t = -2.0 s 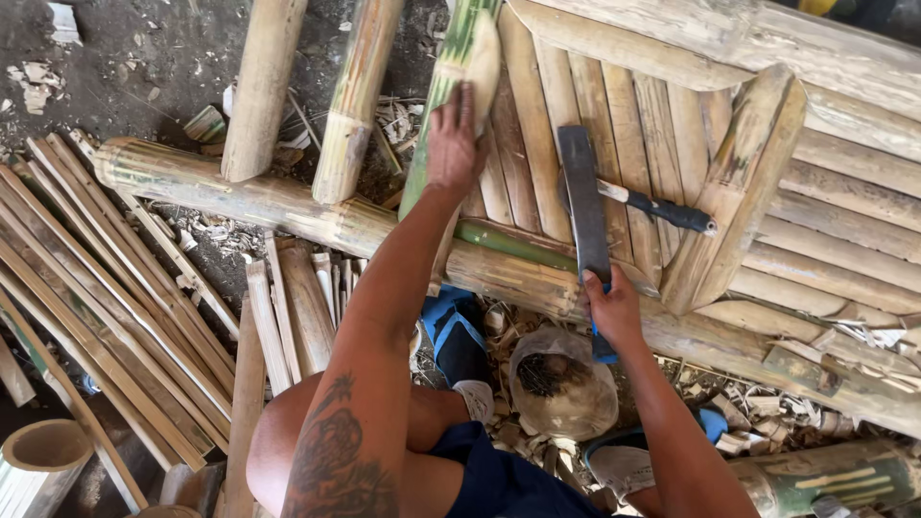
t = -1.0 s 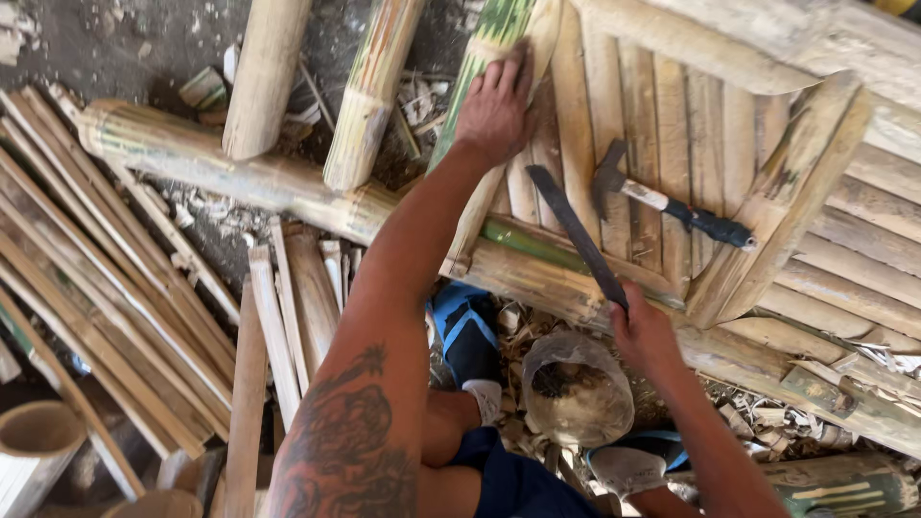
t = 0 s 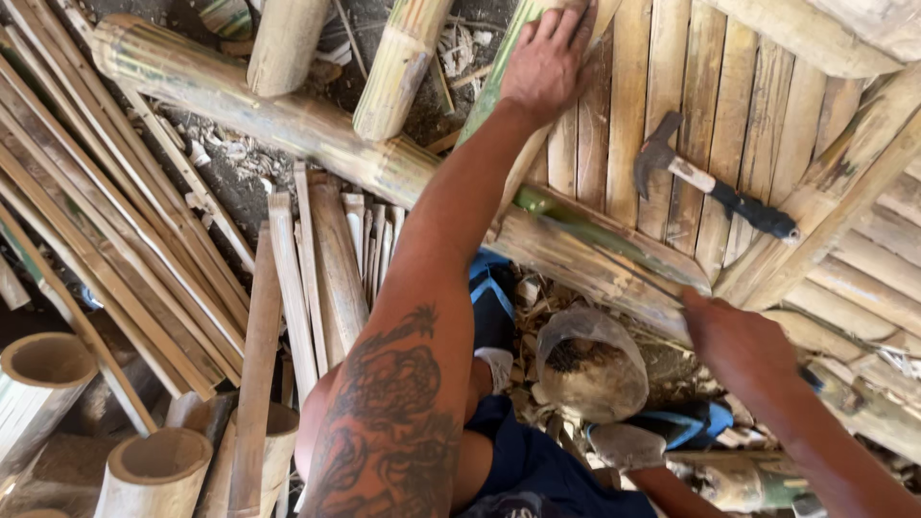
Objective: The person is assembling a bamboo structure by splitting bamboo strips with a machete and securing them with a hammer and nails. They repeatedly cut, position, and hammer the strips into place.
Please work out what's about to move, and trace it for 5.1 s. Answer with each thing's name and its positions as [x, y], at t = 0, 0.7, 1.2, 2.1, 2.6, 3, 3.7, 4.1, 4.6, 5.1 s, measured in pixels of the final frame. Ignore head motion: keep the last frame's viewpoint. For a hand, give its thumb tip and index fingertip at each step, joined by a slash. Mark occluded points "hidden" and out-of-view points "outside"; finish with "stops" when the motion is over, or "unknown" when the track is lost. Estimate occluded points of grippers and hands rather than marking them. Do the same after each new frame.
machete with blue handle: [648, 282] outside outside outside outside [901, 407] outside outside outside outside
pale bamboo strip with pointed end: [554, 101] [790, 292] [803, 428] [825, 441] [795, 450] [804, 460] [845, 342] [877, 356] [880, 357] [864, 351]
left hand: [587, 69]/[582, 11] [739, 306]/[806, 268] [752, 444]/[767, 420] [784, 460]/[806, 435] [793, 470]/[796, 437] [819, 480]/[804, 443] [850, 380]/[881, 371] [882, 402]/[894, 390] [876, 393]/[879, 386] [877, 404]/[877, 393]
right hand: [689, 320]/[698, 317] [889, 481]/[887, 489] [878, 476]/[890, 481] [904, 477]/outside [889, 461]/[914, 469] [846, 456]/[868, 462] [888, 499]/[908, 507] [895, 483]/[910, 492] [899, 486]/outside outside

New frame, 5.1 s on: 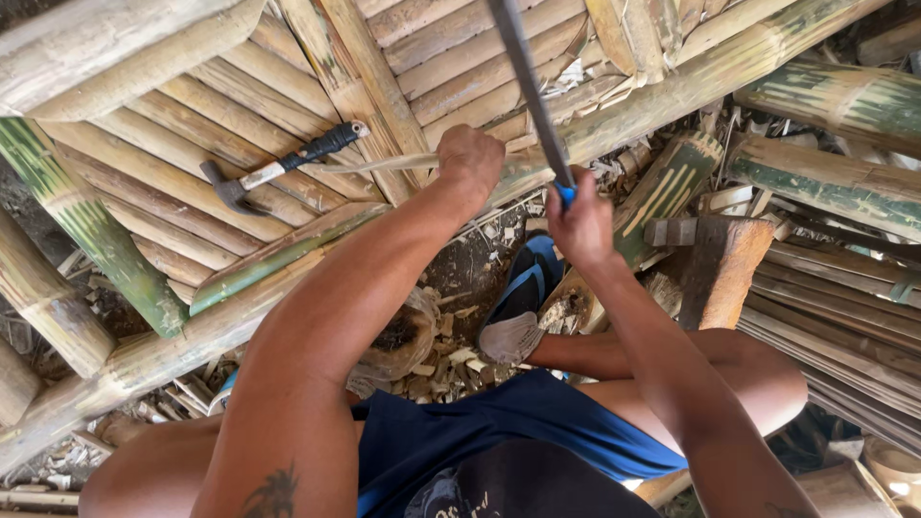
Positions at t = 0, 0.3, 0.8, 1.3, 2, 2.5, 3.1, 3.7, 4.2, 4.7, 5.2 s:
machete with blue handle: [541, 122] [523, 136] [514, 141] [606, 100] [521, 135] [519, 123] [517, 144] [525, 139] [446, 95] stops
pale bamboo strip with pointed end: [424, 160] [423, 159] [420, 163] [418, 154] [415, 163] [413, 163] [429, 204] [378, 208] [67, 207] [65, 231] [73, 238]
left hand: [472, 174]/[470, 166] [472, 171]/[475, 158] [469, 169]/[473, 162] [466, 165]/[468, 161] [461, 168]/[461, 164] [455, 172]/[461, 163] [463, 195]/[464, 171] [393, 203]/[400, 171] [161, 240]/[157, 220] [144, 232]/[129, 196] [120, 233]/[76, 192]
right hand: [549, 186]/[565, 182] [545, 194]/[562, 188] [541, 197]/[556, 187] [580, 160]/[595, 155] [537, 193]/[552, 185] [539, 189]/[553, 182] [520, 202]/[522, 216] [522, 200]/[547, 184] [267, 258]/[257, 243] [179, 295]/[162, 257] [178, 278]/[166, 233]

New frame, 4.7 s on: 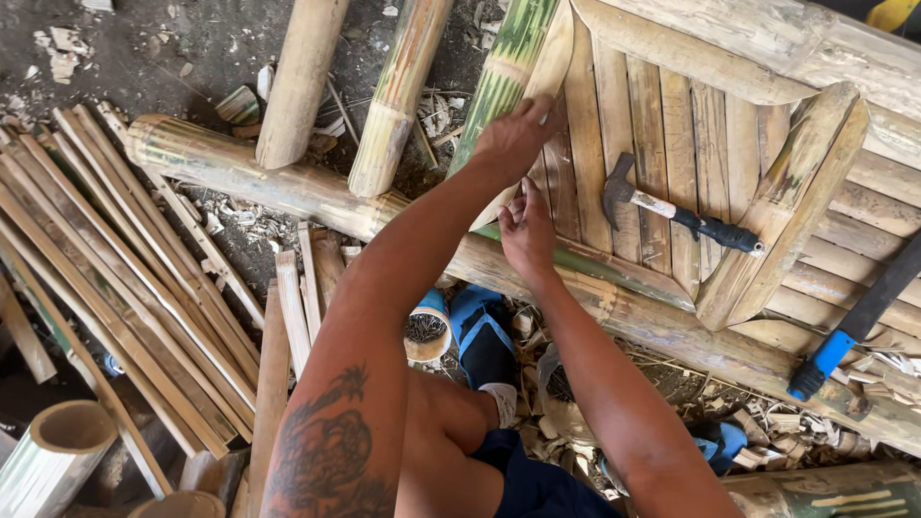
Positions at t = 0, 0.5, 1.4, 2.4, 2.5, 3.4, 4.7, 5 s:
claw hammer with black grip: [676, 213] [676, 213] [646, 281] [677, 136] [649, 143] [613, 121] [597, 121] [594, 115]
pale bamboo strip with pointed end: [532, 108] [527, 117] [523, 144] [563, 92] [563, 94] [557, 93] stops
left hand: [534, 144]/[562, 112] [528, 132]/[545, 77] [560, 396]/[562, 389] [565, 58]/[560, 54] [565, 50]/[567, 42] [562, 59]/[564, 52] [550, 149]/[560, 104] [553, 148]/[559, 103]
right hand: [501, 210]/[526, 175] [506, 194]/[541, 158] [656, 325]/[663, 306] [666, 179]/[669, 159] [643, 177]/[639, 169] [611, 149]/[606, 148] [595, 148]/[601, 140] [592, 144]/[592, 135]

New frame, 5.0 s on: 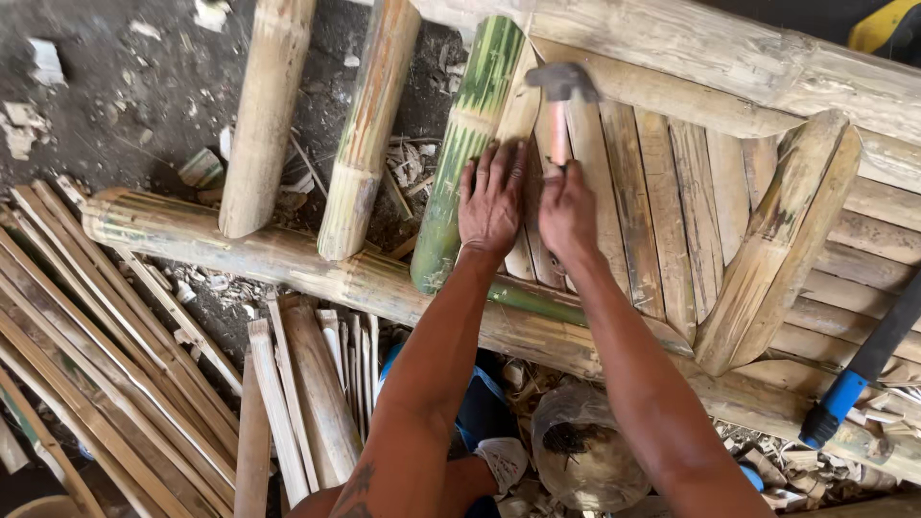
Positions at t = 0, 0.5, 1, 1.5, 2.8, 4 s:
claw hammer with black grip: [558, 147] [546, 160] [556, 147] [649, 266] [534, 297] [517, 272]
pale bamboo strip with pointed end: [512, 132] [513, 135] [517, 133] [489, 152] stops
left hand: [517, 184]/[520, 139] [524, 185]/[522, 142] [522, 187]/[522, 145] [589, 319]/[576, 320] [455, 212]/[462, 197] [470, 219]/[469, 212]
right hand: [557, 179]/[557, 168] [554, 180]/[558, 166] [549, 170]/[554, 165] [647, 284]/[652, 283] [526, 312]/[528, 319] [518, 298]/[519, 288]

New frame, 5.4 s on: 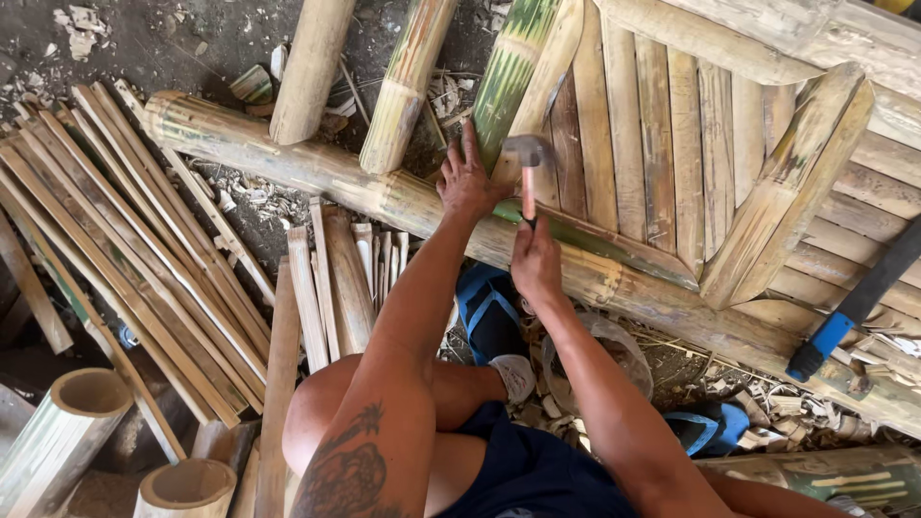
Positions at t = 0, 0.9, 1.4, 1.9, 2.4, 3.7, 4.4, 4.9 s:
machete with blue handle: [863, 295] [863, 295] [863, 295] [863, 295] [863, 295] [863, 295] [863, 295] [897, 288]
claw hammer with black grip: [528, 204] [550, 196] [590, 181] stops
long flat bamboo strip: [279, 381] [279, 381] [279, 381] [258, 349] [260, 373] [616, 168] [746, 191] [763, 193]
left hand: [514, 192]/[463, 116] [514, 192]/[458, 118] [408, 168]/[393, 138] [330, 331]/[314, 328] [255, 343]/[253, 325] [564, 106]/[593, 77] [734, 215]/[735, 184] [770, 210]/[749, 192]
right hand: [525, 233]/[531, 226] [539, 223]/[540, 220] [536, 235]/[531, 215] [433, 284]/[422, 267] [421, 320]/[409, 303] [656, 293]/[651, 277] [708, 327]/[705, 320] [821, 334]/[888, 335]

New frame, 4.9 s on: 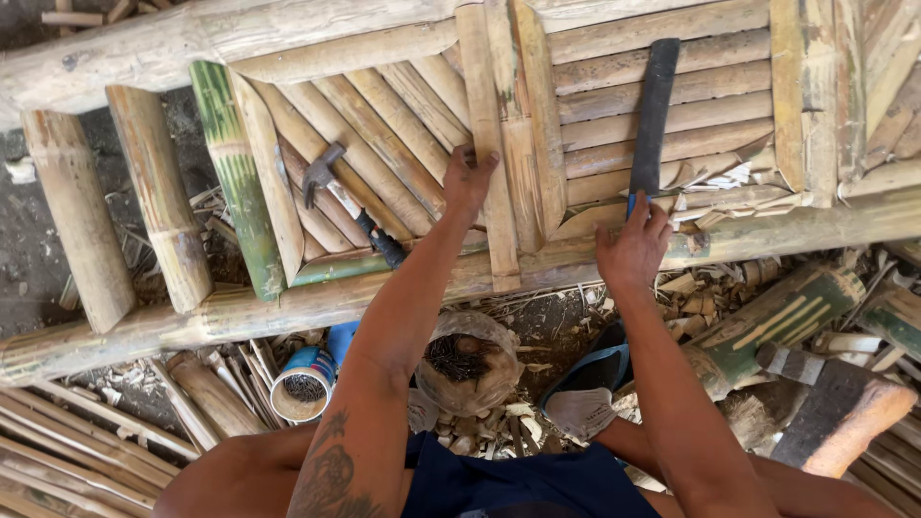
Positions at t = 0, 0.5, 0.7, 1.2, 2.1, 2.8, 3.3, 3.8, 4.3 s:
machete with blue handle: [648, 147] [757, 202] [743, 229] [675, 235] [666, 227] [675, 221] [668, 217] [655, 233] [676, 237]
long flat bamboo strip: [486, 144] [540, 213] [551, 202] [555, 191] [549, 207] [543, 210] [535, 210] [526, 222] [506, 269]
left hand: [492, 157]/[476, 150] [583, 235]/[613, 214] [615, 232]/[639, 226] [612, 243]/[638, 226] [603, 248]/[623, 225] [609, 256]/[626, 234] [599, 247]/[628, 232] [599, 244]/[612, 233] [575, 277]/[589, 245]
right hand: [604, 227]/[646, 198] [732, 283]/[741, 281] [734, 314]/[760, 304] [693, 304]/[712, 299] [691, 300]/[709, 292] [693, 297]/[709, 295] [680, 291]/[699, 287] [667, 297]/[686, 295] [668, 294]/[664, 299]

